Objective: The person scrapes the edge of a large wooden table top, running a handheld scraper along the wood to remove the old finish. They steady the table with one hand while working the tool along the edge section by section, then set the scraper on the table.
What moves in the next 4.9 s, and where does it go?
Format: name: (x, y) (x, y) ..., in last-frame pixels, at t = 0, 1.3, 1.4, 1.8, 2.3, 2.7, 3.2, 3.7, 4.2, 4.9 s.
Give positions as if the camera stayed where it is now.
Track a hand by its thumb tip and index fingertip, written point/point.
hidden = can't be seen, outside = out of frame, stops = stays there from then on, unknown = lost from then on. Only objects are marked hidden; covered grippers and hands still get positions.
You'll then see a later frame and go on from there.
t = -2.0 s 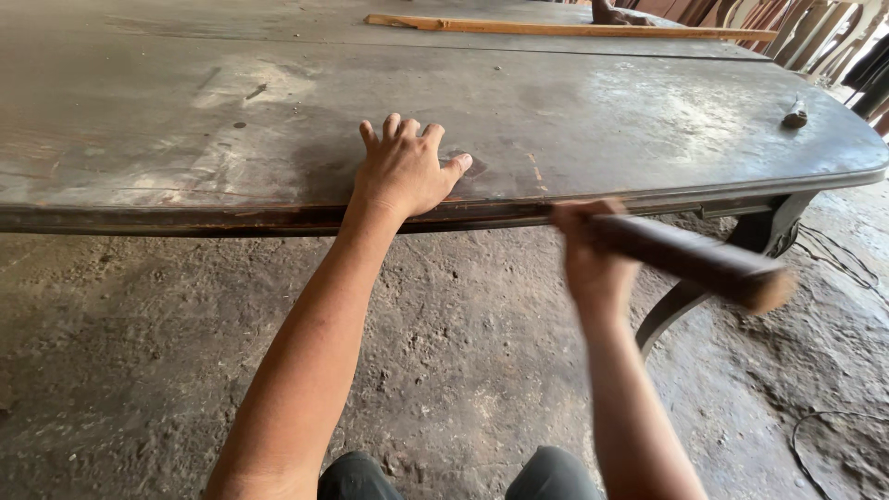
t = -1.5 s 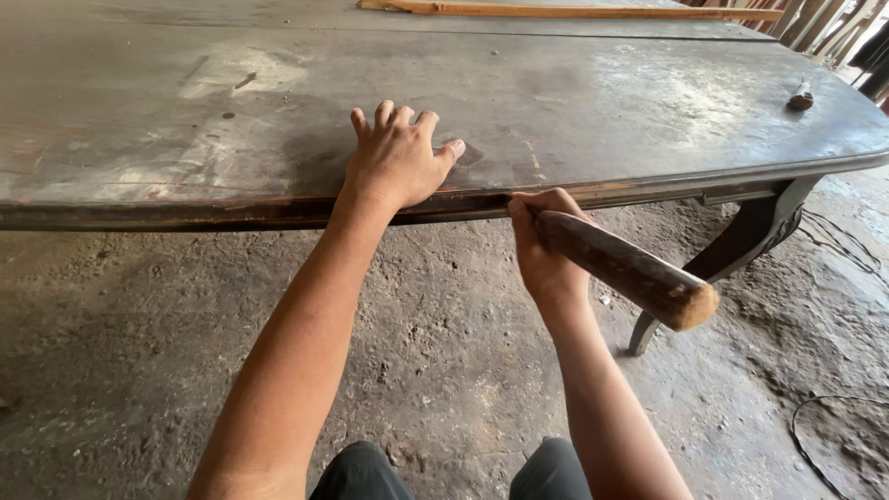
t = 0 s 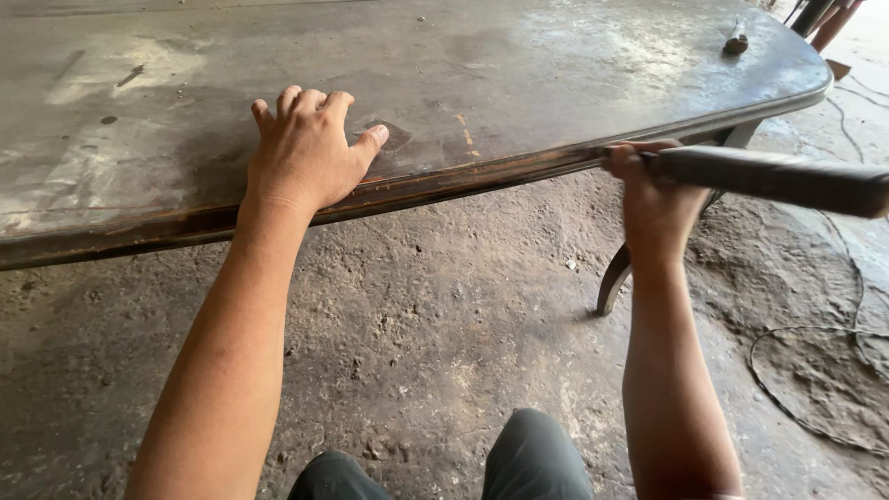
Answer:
scraper with a dark wooden handle: (743, 172) (670, 176) (556, 228) (548, 228) (737, 157) (818, 117) (602, 339) (809, 329) (646, 193) (50, 216)
left hand: (382, 131)/(345, 103) (337, 100)/(299, 69) (334, 91)/(299, 70) (318, 50)/(301, 61) (347, 84)/(302, 49) (349, 86)/(299, 51) (323, 170)/(305, 101) (326, 158)/(300, 79) (297, 109)/(298, 64) outside/(106, 180)
right hand: (607, 145)/(609, 143) (545, 117)/(543, 132) (492, 142)/(508, 164) (467, 145)/(481, 166) (601, 117)/(595, 124) (666, 92)/(665, 91) (510, 291)/(515, 293) (640, 253)/(640, 248) (523, 203)/(528, 205) (64, 311)/(64, 291)

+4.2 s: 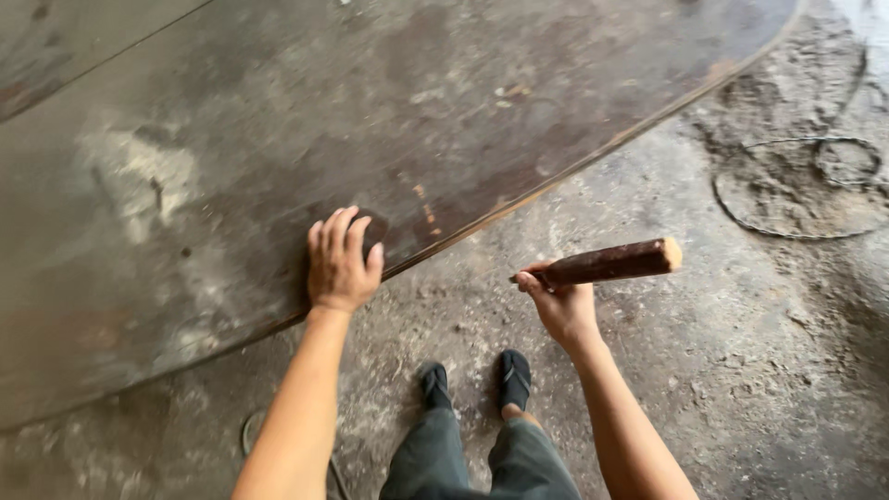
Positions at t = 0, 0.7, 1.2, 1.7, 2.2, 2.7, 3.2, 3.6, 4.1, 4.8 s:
scraper with a dark wooden handle: (594, 265) (341, 373) (319, 390) (450, 379) (424, 343) (401, 345) (445, 323) (448, 318) (430, 321) (402, 346)
left hand: (379, 244)/(366, 214) (352, 402)/(350, 357) (320, 411)/(312, 390) (288, 245)/(254, 218) (296, 243)/(269, 215) (285, 244)/(259, 216) (286, 243)/(260, 215) (293, 239)/(263, 208) stops
right hand: (524, 276)/(527, 273) (366, 399)/(357, 389) (350, 403)/(345, 395) (392, 338)/(393, 327) (393, 274)/(397, 271) (356, 285)/(354, 285) (393, 269)/(392, 272) (401, 264)/(403, 267) (378, 263)/(378, 268) (364, 276)/(365, 276)

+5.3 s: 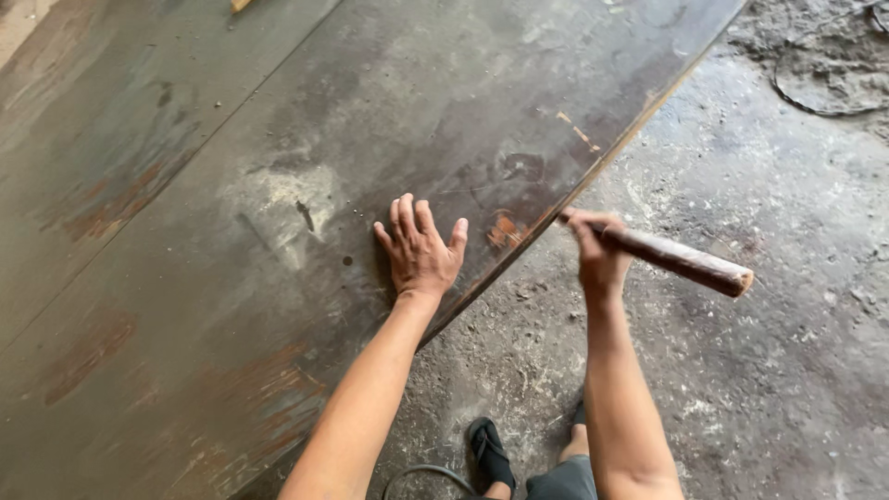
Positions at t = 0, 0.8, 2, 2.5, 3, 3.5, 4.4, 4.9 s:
scraper with a dark wooden handle: (656, 250) (645, 262) (651, 253) (641, 274) (616, 303) (606, 314) (661, 214) (638, 215)
left hand: (462, 222)/(422, 204) (468, 222)/(428, 201) (480, 214)/(435, 192) (478, 216)/(434, 195) (475, 220)/(433, 201) (472, 222)/(432, 202) (480, 221)/(437, 202) (484, 222)/(440, 201)
right hand: (567, 220)/(571, 219) (571, 217)/(573, 215) (550, 243)/(552, 240) (554, 239)/(558, 241) (560, 238)/(559, 240) (546, 254)/(548, 253) (569, 215)/(572, 222) (570, 219)/(573, 225)

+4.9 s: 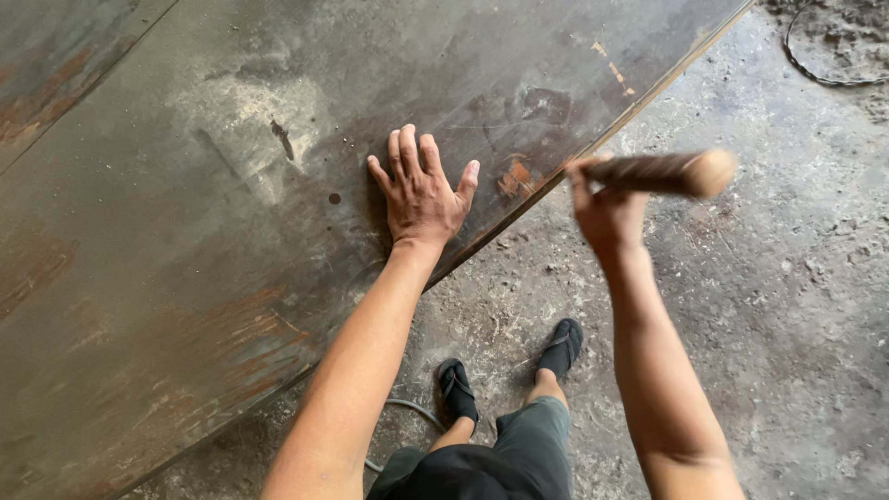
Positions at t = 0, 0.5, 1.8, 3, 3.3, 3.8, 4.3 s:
scraper with a dark wooden handle: (642, 172) (554, 288) (591, 196) (555, 198) (630, 207) (805, 192) (877, 46)
left hand: (474, 165)/(425, 136) (472, 164)/(424, 136) (563, 202)/(595, 159) (567, 193)/(559, 185) (639, 196)/(631, 187) (839, 162)/(783, 155) outside
right hand: (567, 169)/(570, 177) (503, 234)/(507, 244) (648, 267)/(634, 262) (615, 235)/(643, 186) (628, 263)/(657, 211) (780, 146)/(808, 102) (804, 1)/outside

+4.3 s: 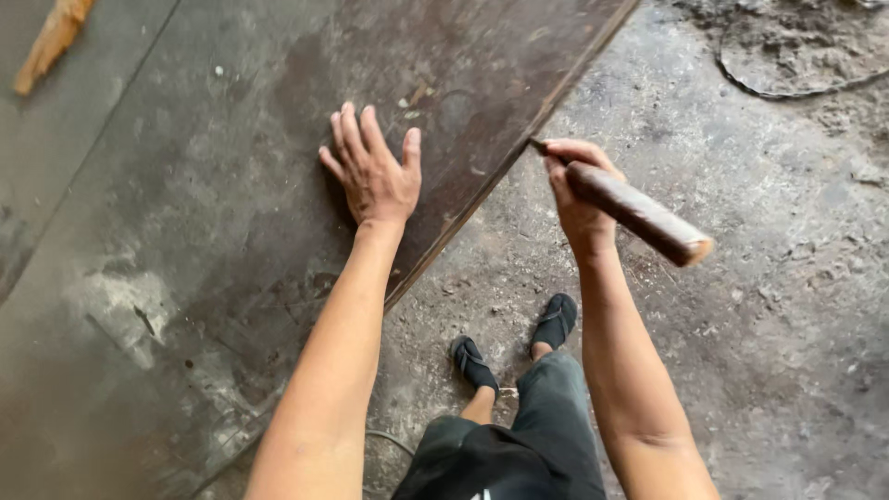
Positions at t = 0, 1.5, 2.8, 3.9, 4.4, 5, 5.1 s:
scraper with a dark wooden handle: (620, 203) (634, 180) (580, 270) (602, 235) (659, 131) (615, 169) (566, 230)
left hand: (414, 131)/(365, 106) (428, 134)/(371, 107) (429, 136)/(372, 108) (430, 134)/(372, 105) (435, 134)/(377, 106) stops
right hand: (553, 157)/(556, 148) (548, 143)/(548, 153) (515, 187)/(515, 187) (514, 179)/(513, 187) (543, 155)/(545, 158) (511, 182)/(515, 185) (502, 193)/(507, 201)

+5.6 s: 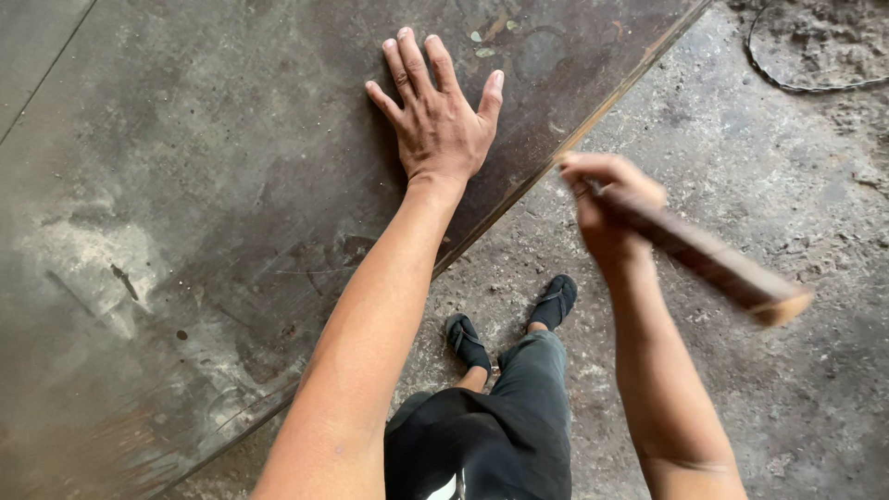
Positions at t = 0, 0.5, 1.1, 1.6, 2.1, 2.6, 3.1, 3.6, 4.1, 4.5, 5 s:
scraper with a dark wooden handle: (681, 240) (641, 250) (563, 317) (593, 314) (595, 232) (579, 222) (544, 303) (500, 363) (452, 413) (396, 443) (396, 429)
left hand: (496, 77)/(429, 35) (495, 78)/(428, 37) (497, 78)/(430, 37) (464, 125)/(434, 76) (332, 243)/(291, 214) (345, 240)/(301, 211) (346, 240)/(301, 211) (348, 234)/(301, 206) (287, 283)/(265, 249) (214, 350)/(185, 329) (221, 342)/(184, 326)
right hand: (563, 173)/(565, 173) (537, 186)/(540, 191) (507, 219)/(510, 218) (475, 272)/(477, 270) (499, 214)/(502, 212) (502, 210)/(499, 212) (444, 281)/(447, 281) (424, 300)/(426, 302) (393, 342)/(392, 342) (345, 363)/(343, 364) (334, 370)/(331, 374)

